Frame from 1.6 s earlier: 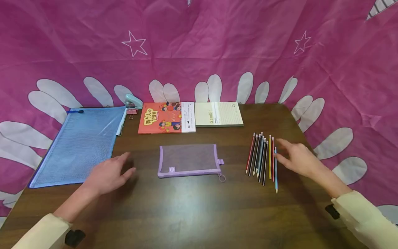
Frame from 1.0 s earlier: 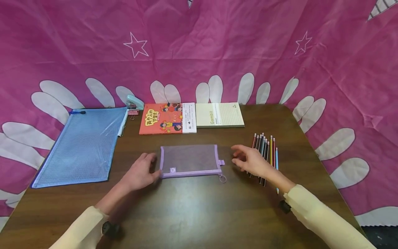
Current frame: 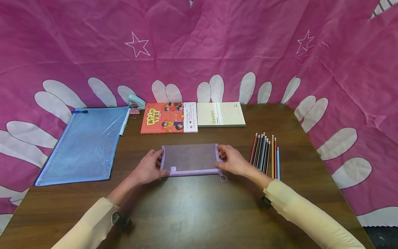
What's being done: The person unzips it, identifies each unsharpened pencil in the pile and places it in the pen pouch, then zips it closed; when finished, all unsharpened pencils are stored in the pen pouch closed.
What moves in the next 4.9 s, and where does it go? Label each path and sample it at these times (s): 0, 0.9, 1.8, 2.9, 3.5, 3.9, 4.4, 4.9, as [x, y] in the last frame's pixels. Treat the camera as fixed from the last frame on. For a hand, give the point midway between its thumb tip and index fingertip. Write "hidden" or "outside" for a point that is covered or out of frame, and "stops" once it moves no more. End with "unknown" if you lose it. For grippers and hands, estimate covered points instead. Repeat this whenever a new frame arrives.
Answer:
left hand: [163, 161] [190, 179] [210, 185] [211, 179] [213, 176] [213, 178] [214, 177] [211, 175]

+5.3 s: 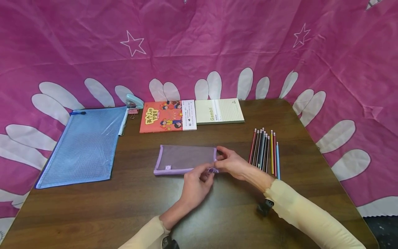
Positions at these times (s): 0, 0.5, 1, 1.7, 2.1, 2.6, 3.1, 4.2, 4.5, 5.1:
purple mesh pen pouch: [186, 160] [187, 161] [188, 162] [192, 162] [195, 161] [198, 159] [199, 159] [203, 155] stops
left hand: [211, 171] [212, 172] [213, 173] [204, 175] [195, 174] [189, 174] [183, 174] [171, 172] [170, 173] [182, 171]
right hand: [213, 157] [213, 158] [214, 159] [218, 158] [220, 157] [224, 154] [225, 154] [229, 150] stops

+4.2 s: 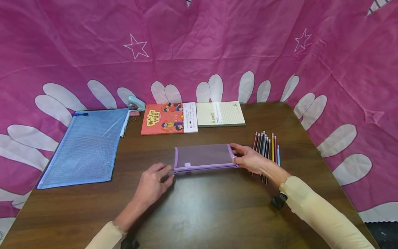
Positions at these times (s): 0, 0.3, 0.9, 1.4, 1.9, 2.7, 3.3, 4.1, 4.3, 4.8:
purple mesh pen pouch: [204, 158] [205, 158] [204, 161] [203, 162] [204, 162] [203, 163] [192, 161] [190, 164] stops
left hand: [172, 174] [171, 175] [183, 173] [200, 174] [200, 176] [200, 172] [197, 168] [195, 165] stops
right hand: [230, 153] [230, 152] [230, 154] [229, 156] [228, 156] [232, 150] [251, 146] [260, 148] [261, 148] [257, 148]

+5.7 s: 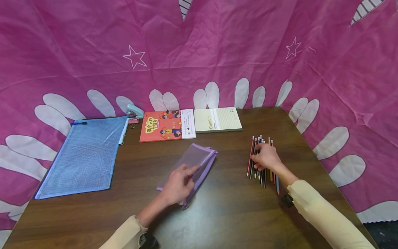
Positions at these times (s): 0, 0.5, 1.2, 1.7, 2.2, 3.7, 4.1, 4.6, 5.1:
dark gray unsharpened pencil: [254, 158] [254, 158] [254, 158] [254, 158] [254, 160] [252, 160] [247, 161] [237, 163] [225, 165]
right hand: [252, 153] [252, 153] [253, 152] [252, 153] [252, 152] [248, 151] [243, 152] [236, 155] [225, 157]

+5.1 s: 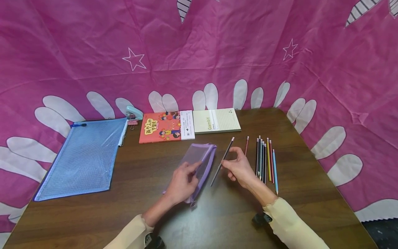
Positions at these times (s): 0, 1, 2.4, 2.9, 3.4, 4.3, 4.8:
dark gray unsharpened pencil: [222, 162] [210, 165] hidden hidden hidden hidden hidden
right hand: [224, 157] [210, 162] [212, 160] [240, 155] [258, 151] [265, 154] [263, 156]

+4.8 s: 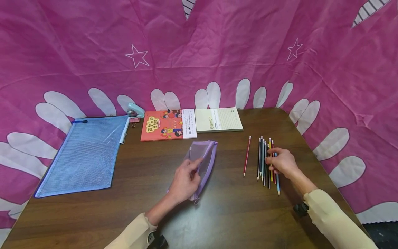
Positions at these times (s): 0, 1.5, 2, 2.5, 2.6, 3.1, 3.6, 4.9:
black unsharpened pencil: [264, 163] [264, 163] [264, 163] [263, 162] [262, 162] [262, 162] [262, 163] [257, 156]
right hand: [265, 156] [263, 155] [263, 156] [262, 156] [261, 156] [261, 156] [260, 154] [258, 150]

